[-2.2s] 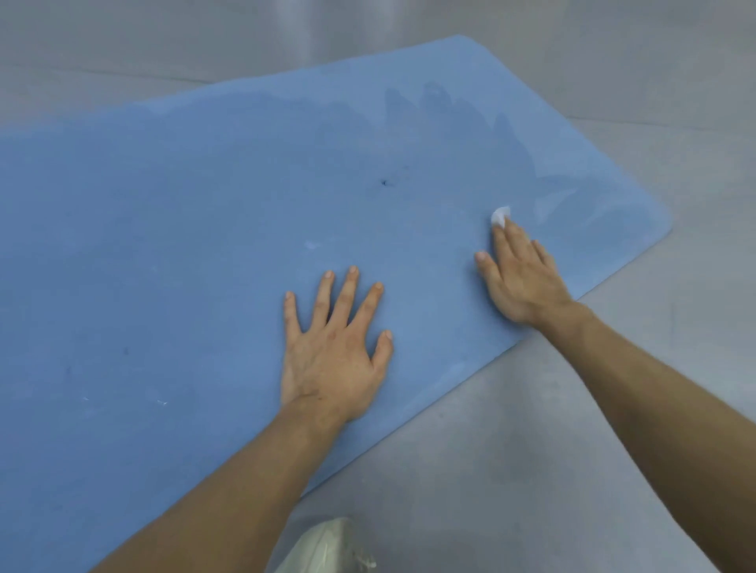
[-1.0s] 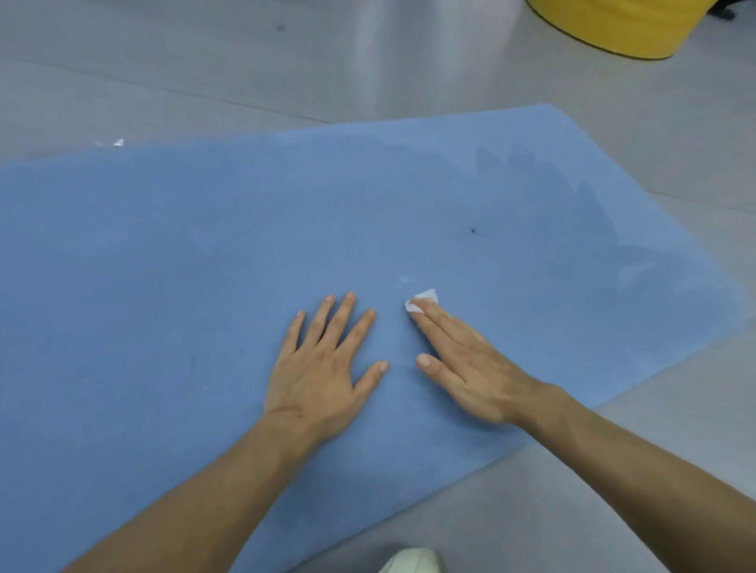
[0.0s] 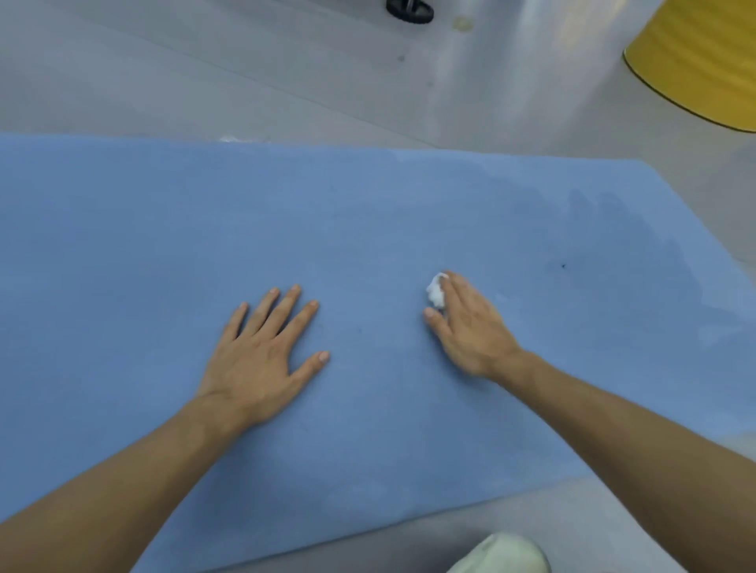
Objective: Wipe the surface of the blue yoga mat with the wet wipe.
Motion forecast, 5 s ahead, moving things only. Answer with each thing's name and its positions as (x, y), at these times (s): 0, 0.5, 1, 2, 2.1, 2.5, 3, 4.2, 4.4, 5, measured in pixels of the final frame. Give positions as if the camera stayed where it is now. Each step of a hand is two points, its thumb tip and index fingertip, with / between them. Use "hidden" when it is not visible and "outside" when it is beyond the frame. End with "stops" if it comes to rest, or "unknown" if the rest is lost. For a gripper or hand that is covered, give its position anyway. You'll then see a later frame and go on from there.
white wet wipe: (437, 291) (290, 362) (324, 305) (236, 332) (217, 350) (211, 371) (370, 270) (242, 228) (266, 214) (321, 193)
left hand: (321, 348)/(311, 295) (271, 359)/(265, 306) (214, 364)/(214, 310) (192, 351)/(182, 297) (191, 351)/(182, 297) (186, 347)/(182, 296) (185, 347)/(181, 295) (174, 313)/(160, 264) (175, 309)/(162, 261) (179, 301)/(163, 250)
right hand: (427, 312)/(444, 280) (296, 416)/(294, 352) (312, 339)/(339, 292) (240, 389)/(249, 331) (231, 410)/(235, 344) (228, 439)/(234, 365) (356, 293)/(380, 261) (209, 267)/(213, 234) (254, 243)/(257, 213) (317, 211)/(338, 199)

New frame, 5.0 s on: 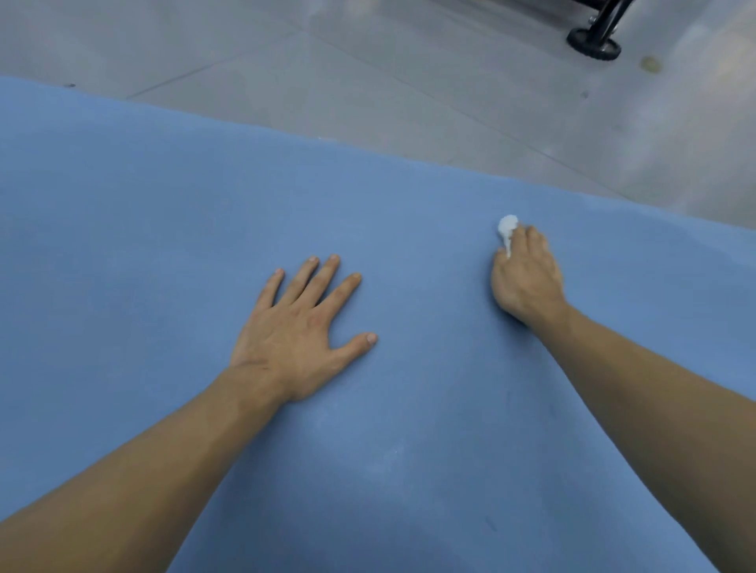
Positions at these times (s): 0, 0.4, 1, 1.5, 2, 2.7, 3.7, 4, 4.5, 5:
white wet wipe: (508, 232) (435, 242) (374, 456) outside (571, 545) (516, 475) (515, 445) (530, 474) (482, 461) (461, 463)
left hand: (371, 328)/(355, 265) (367, 332)/(352, 271) (348, 452)/(348, 366) (383, 500)/(408, 454) (559, 546)/(535, 511) (458, 361)/(434, 443) (421, 305)/(480, 348) (461, 314)/(552, 344) (452, 374)/(487, 372) (383, 351)/(397, 396)
right hand: (505, 251)/(520, 240) (422, 290)/(423, 249) (408, 568)/(373, 479) (482, 538)/(435, 543) (596, 473)/(597, 467) (627, 330)/(618, 416) (651, 317)/(547, 376) (555, 364)/(494, 383) (532, 376)/(483, 378) (570, 381)/(544, 433)

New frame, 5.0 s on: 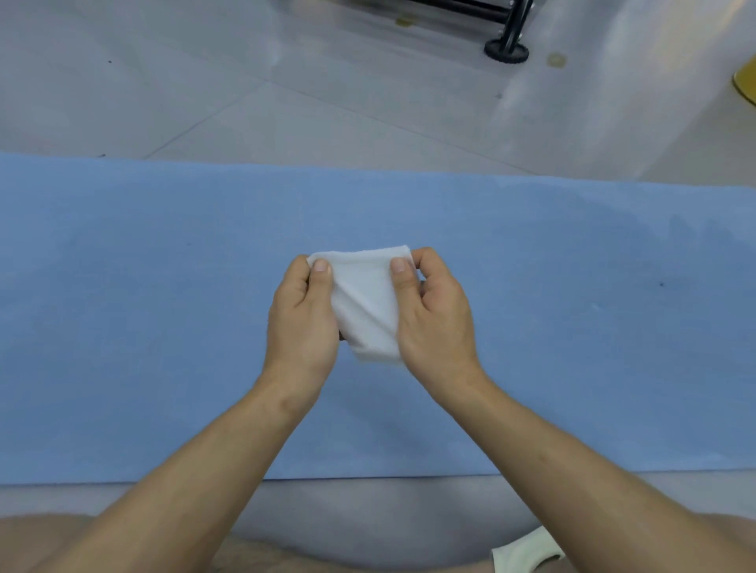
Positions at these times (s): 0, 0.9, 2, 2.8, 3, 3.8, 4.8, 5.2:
white wet wipe: (364, 301) (338, 280) (386, 276) (393, 262) (396, 223) (433, 205) (455, 199) (385, 237)
left hand: (322, 258)/(336, 283) (319, 243)/(335, 257) (336, 286)/(349, 249) (327, 275)/(320, 252) stops
right hand: (398, 257)/(396, 283) (351, 309)/(335, 306) (419, 271)/(418, 267) (354, 287)/(371, 256) (371, 240)/(398, 221) (417, 222)/(439, 205) (442, 221)/(467, 209) (377, 296)/(375, 257)

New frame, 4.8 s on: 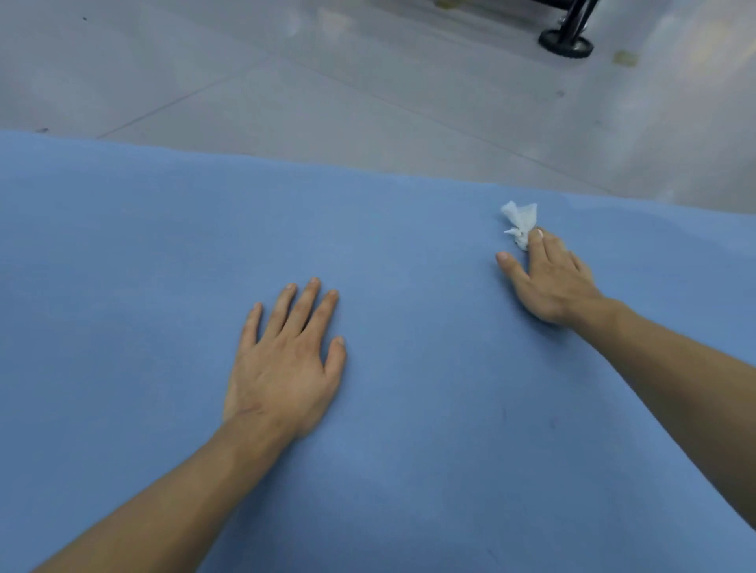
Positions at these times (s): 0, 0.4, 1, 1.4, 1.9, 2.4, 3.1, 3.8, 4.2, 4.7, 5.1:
white wet wipe: (521, 225) (427, 281) (497, 237) (459, 324) (453, 316) (438, 310) (516, 308) (561, 288) (555, 319) (583, 299) (556, 342)
right hand: (503, 255)/(533, 239) (411, 378)/(407, 307) (482, 284)/(492, 252) (452, 438)/(429, 361) (447, 337)/(441, 292) (466, 327)/(447, 296) (512, 327)/(496, 313) (536, 301)/(564, 271) (541, 344)/(553, 294) (566, 313)/(586, 289) (538, 376)/(555, 336)

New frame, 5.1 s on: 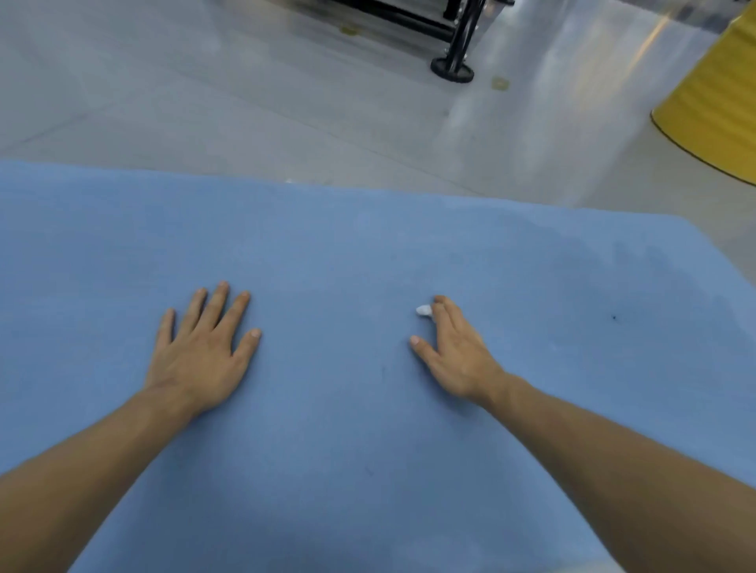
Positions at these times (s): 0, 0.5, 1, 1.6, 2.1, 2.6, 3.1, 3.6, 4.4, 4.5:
white wet wipe: (425, 311) (371, 370) (323, 417) (261, 463) hidden hidden (734, 501) (624, 377) (627, 320) (614, 302)
left hand: (252, 326)/(241, 291) (300, 416)/(299, 355) (284, 466)/(296, 386) (240, 467)/(253, 444) unknown
right hand: (410, 337)/(429, 307) (359, 408)/(376, 354) (338, 433)/(348, 410) (273, 458)/(288, 441) unknown

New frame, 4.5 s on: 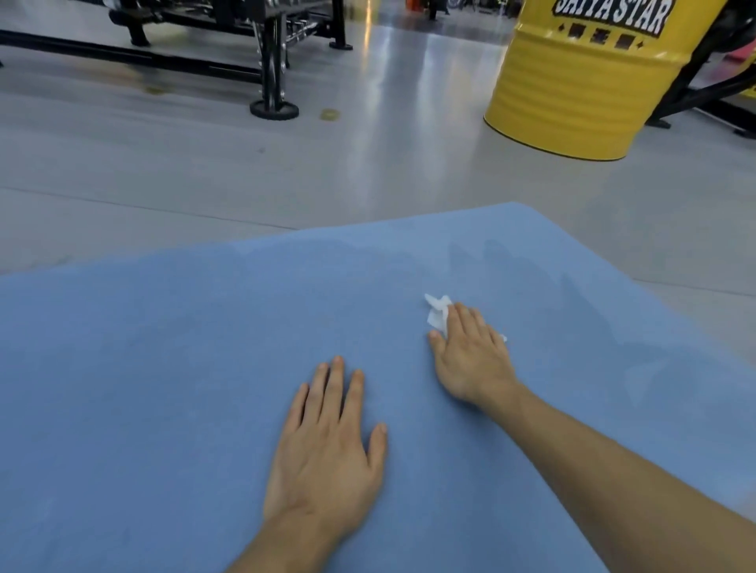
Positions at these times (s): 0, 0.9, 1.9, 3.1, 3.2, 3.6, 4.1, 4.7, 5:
white wet wipe: (444, 315) (475, 321) (602, 361) (454, 269) (405, 272) (529, 283) (409, 262) (600, 298) (528, 287)
left hand: (374, 433)/(348, 391) (393, 443)/(373, 391) (468, 383)/(451, 334) (483, 388)/(454, 332) stops
right hand: (434, 332)/(454, 306) (444, 359)/(462, 322) (598, 402)/(606, 366) (425, 280)/(453, 268) (386, 288)/(406, 270) (521, 291)/(527, 281) (381, 285)/(397, 259) (590, 309)/(598, 306) (507, 312)/(513, 279)

